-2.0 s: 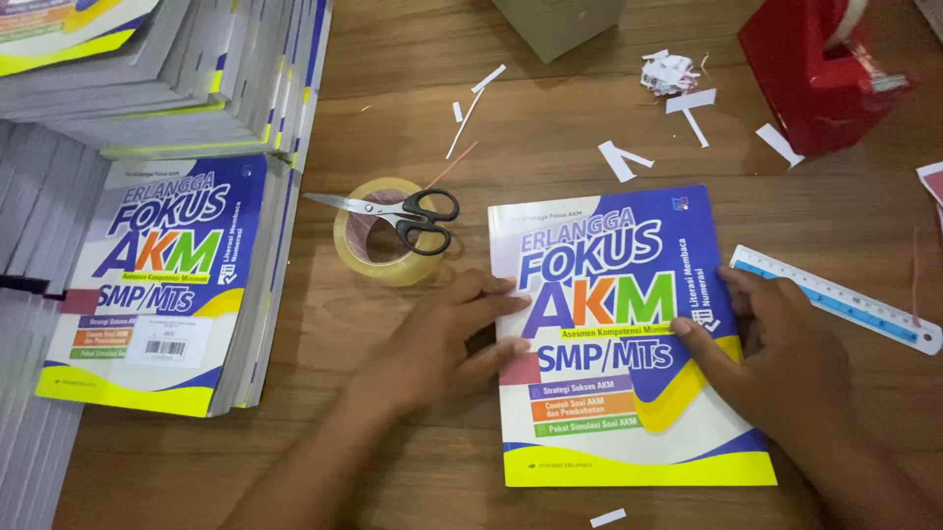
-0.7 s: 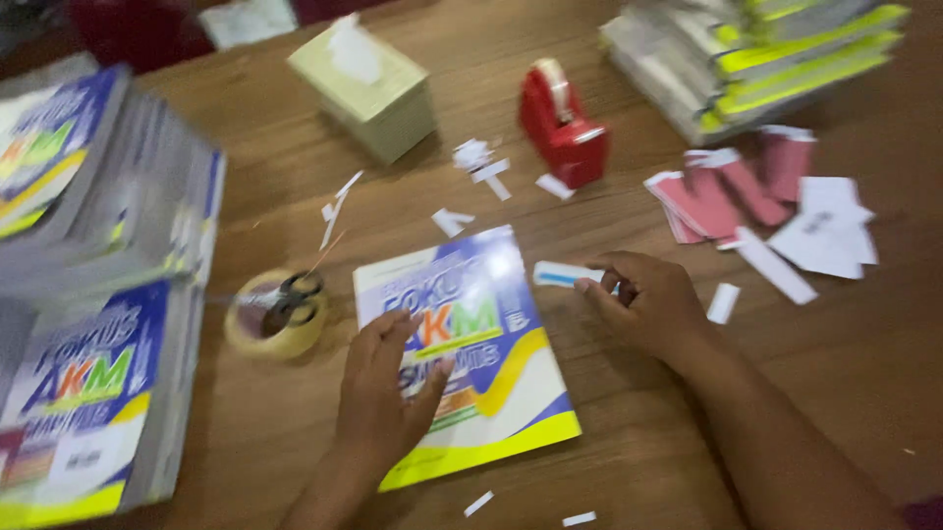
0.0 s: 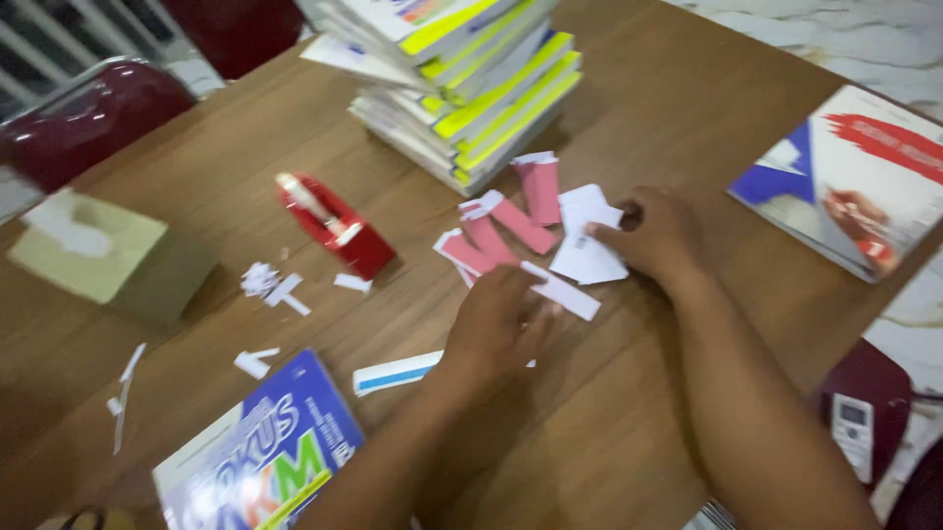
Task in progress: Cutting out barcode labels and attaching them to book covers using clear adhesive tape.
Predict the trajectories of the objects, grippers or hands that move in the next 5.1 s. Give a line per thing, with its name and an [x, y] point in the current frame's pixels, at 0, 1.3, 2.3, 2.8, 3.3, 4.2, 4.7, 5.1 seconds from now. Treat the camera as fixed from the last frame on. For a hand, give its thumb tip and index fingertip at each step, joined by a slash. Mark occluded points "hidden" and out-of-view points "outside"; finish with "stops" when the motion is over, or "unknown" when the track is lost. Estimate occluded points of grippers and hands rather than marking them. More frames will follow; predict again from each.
black-handled scissors: outside outside outside outside [156, 398] [223, 373] [132, 461] [140, 486]
white barcode label: [589, 228] [573, 230] outside outside outside outside outside outside
left hand: [549, 315]/[547, 283] [541, 266]/[539, 260] outside outside outside [113, 463]/[136, 443] [57, 490]/[81, 485] [62, 483]/[79, 482]
right hand: [594, 234]/[619, 211] [588, 223]/[601, 215] outside/[96, 527] outside/[97, 519] [187, 455]/[200, 436] [218, 452]/[225, 424] outside/[215, 472] outside/[221, 498]

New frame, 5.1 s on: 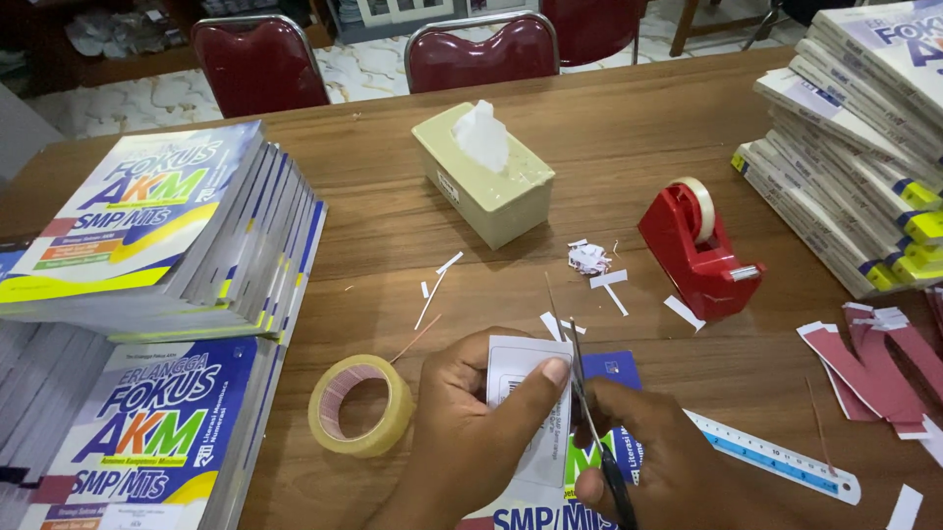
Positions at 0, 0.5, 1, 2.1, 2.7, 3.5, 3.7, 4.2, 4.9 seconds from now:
black-handled scissors: [588, 412] [587, 409] [585, 406] [592, 408] [612, 399] [636, 363] [638, 336] [617, 339] [753, 314]
white barcode label: [528, 412] [530, 409] [529, 409] [519, 412] [563, 403] [540, 367] [555, 360] [555, 366] [549, 355]
left hand: [553, 374]/[552, 378] [556, 372]/[554, 373] [555, 373]/[553, 374] [547, 382]/[538, 383] [577, 405]/[582, 391] [562, 485]/[566, 367] [537, 474]/[570, 369] [555, 369]/[560, 384] [481, 355]/[523, 314]
right hand: [581, 476]/[578, 450] [572, 459]/[577, 451] [578, 457]/[576, 451] [586, 478]/[607, 470] [637, 471]/[615, 468] [651, 407]/[609, 414] [628, 371]/[613, 379] [579, 397]/[579, 371] [654, 353]/[659, 334]

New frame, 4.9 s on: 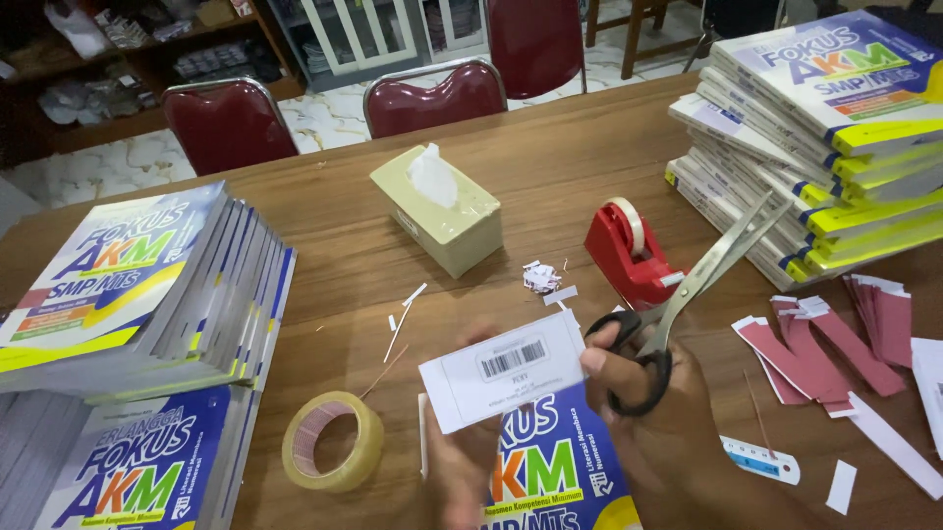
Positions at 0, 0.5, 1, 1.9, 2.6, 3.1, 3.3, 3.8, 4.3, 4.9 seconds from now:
black-handled scissors: [666, 315] [576, 386] [532, 434] [536, 428] [526, 430] stops
white barcode label: [504, 370] [437, 409] [445, 422] [441, 429] [427, 414] stops
left hand: [442, 375]/[480, 334] [488, 402]/[505, 422] [503, 403]/[512, 411] [500, 415]/[503, 407] [491, 405]/[502, 427] [499, 411]/[506, 413] [498, 406]/[507, 419] [501, 407]/[501, 449] [489, 404]/[497, 404] [492, 407]/[500, 398]
right hand: [594, 358]/[600, 341] [554, 457]/[537, 393] [518, 495]/[493, 449] [538, 500]/[510, 455] [525, 510]/[508, 467] [526, 508]/[504, 452] [523, 505]/[503, 456] [528, 503]/[499, 460] [533, 502]/[519, 470] [524, 507]/[528, 489]

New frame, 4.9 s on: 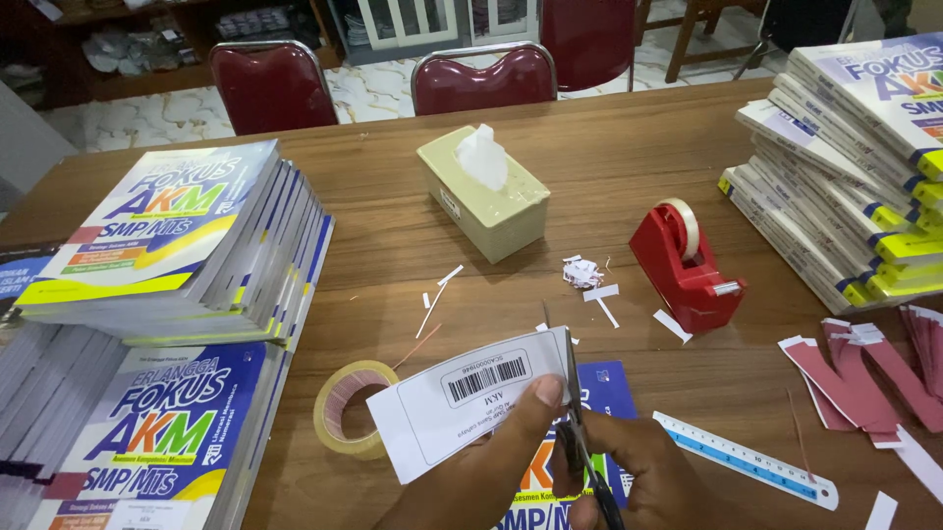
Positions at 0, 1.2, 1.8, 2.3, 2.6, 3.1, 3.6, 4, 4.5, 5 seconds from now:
black-handled scissors: [576, 423] [578, 413] [706, 392] [662, 403] [585, 423] [578, 423] [650, 383] [684, 390] [785, 363] [662, 410]
white barcode label: [471, 400] [471, 401] [506, 409] [500, 425] [474, 422] [472, 415] [502, 400] [574, 443] [621, 409] [558, 412]
left hand: [542, 399]/[544, 392] [544, 402]/[545, 383] [561, 449]/[562, 416] [571, 428]/[556, 440] [548, 422]/[543, 422] [543, 410]/[541, 405] [573, 430]/[565, 427] [614, 516]/[637, 442] [585, 479]/[584, 465] [586, 435]/[581, 441]
right hand: [578, 507]/[569, 487] [572, 497]/[585, 489] [625, 450]/[621, 417] [591, 450]/[606, 429] [582, 509]/[584, 479] [586, 519]/[578, 484] [605, 443]/[598, 411] [599, 439]/[617, 417] [667, 399]/[658, 387] [581, 449]/[612, 449]

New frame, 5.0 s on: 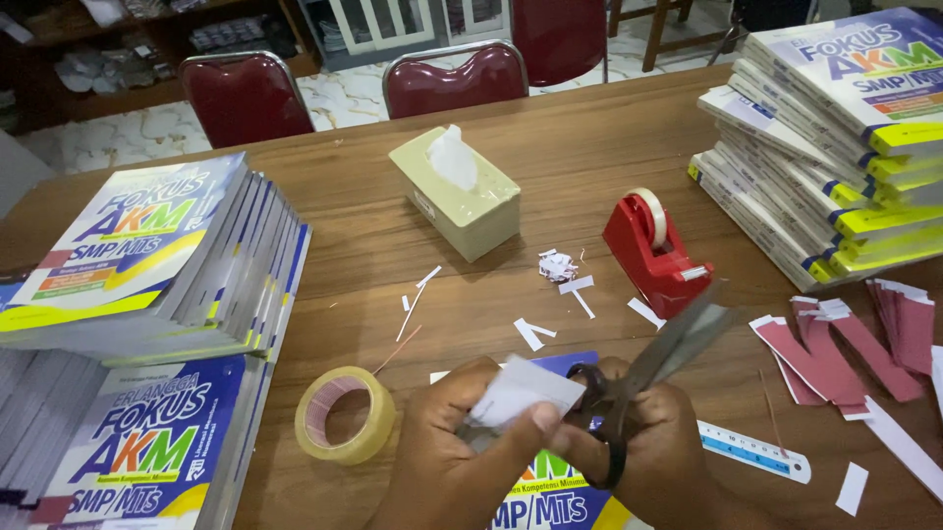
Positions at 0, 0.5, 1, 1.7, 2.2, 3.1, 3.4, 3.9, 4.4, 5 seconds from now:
black-handled scissors: [625, 390] [559, 412] [562, 416] [561, 418] [556, 425] [583, 397] [553, 406] [550, 413] stops
white barcode label: [523, 397] [502, 402] [508, 406] [497, 404] [479, 403] [500, 354] [462, 386] [460, 399] stops
left hand: [545, 418]/[544, 425] [525, 401]/[529, 385] [539, 407]/[540, 397] [525, 410]/[526, 399] [507, 424]/[502, 432] [524, 398]/[528, 397] [509, 396]/[559, 434] [510, 390]/[508, 373] [516, 399]/[517, 405] [510, 403]/[524, 398]
right hand: [547, 433]/[580, 431] [542, 507]/[537, 454] [561, 499]/[525, 439] [568, 511]/[558, 475] [566, 512]/[571, 481] [590, 473]/[584, 463] [547, 479]/[552, 466] [543, 493]/[554, 476] [548, 488]/[543, 466] [549, 494]/[560, 485]

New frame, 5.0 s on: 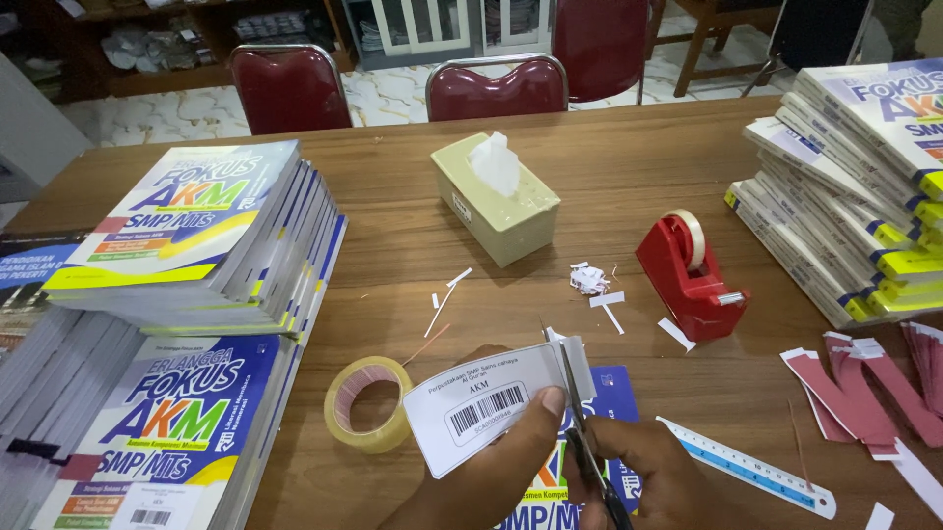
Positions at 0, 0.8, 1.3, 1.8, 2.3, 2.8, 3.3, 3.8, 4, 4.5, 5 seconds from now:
black-handled scissors: [579, 424] [574, 420] [575, 418] [570, 422] [590, 428] [586, 425] [578, 420] [574, 423] [572, 422] [602, 362] [631, 348]
white barcode label: [494, 403] [489, 399] [489, 400] [481, 404] [506, 422] [501, 418] [477, 415] [469, 414] [455, 380] [473, 366] [557, 432]
left hand: [541, 409]/[554, 406] [543, 394]/[541, 390] [544, 396]/[541, 387] [536, 385]/[534, 378] [562, 406]/[558, 402] [561, 404]/[554, 398] [543, 406]/[532, 399] [524, 405]/[526, 393] [520, 403]/[519, 387] [531, 389]/[531, 377] [571, 455]/[561, 453]
right hand: [575, 503]/[583, 496] [568, 497]/[577, 492] [567, 510]/[586, 497] [561, 510]/[589, 500] [564, 507]/[583, 490] [562, 503]/[584, 491] [568, 517]/[595, 494] [568, 516]/[606, 495] [569, 523]/[601, 499] [583, 408]/[575, 391] [651, 400]/[661, 398]

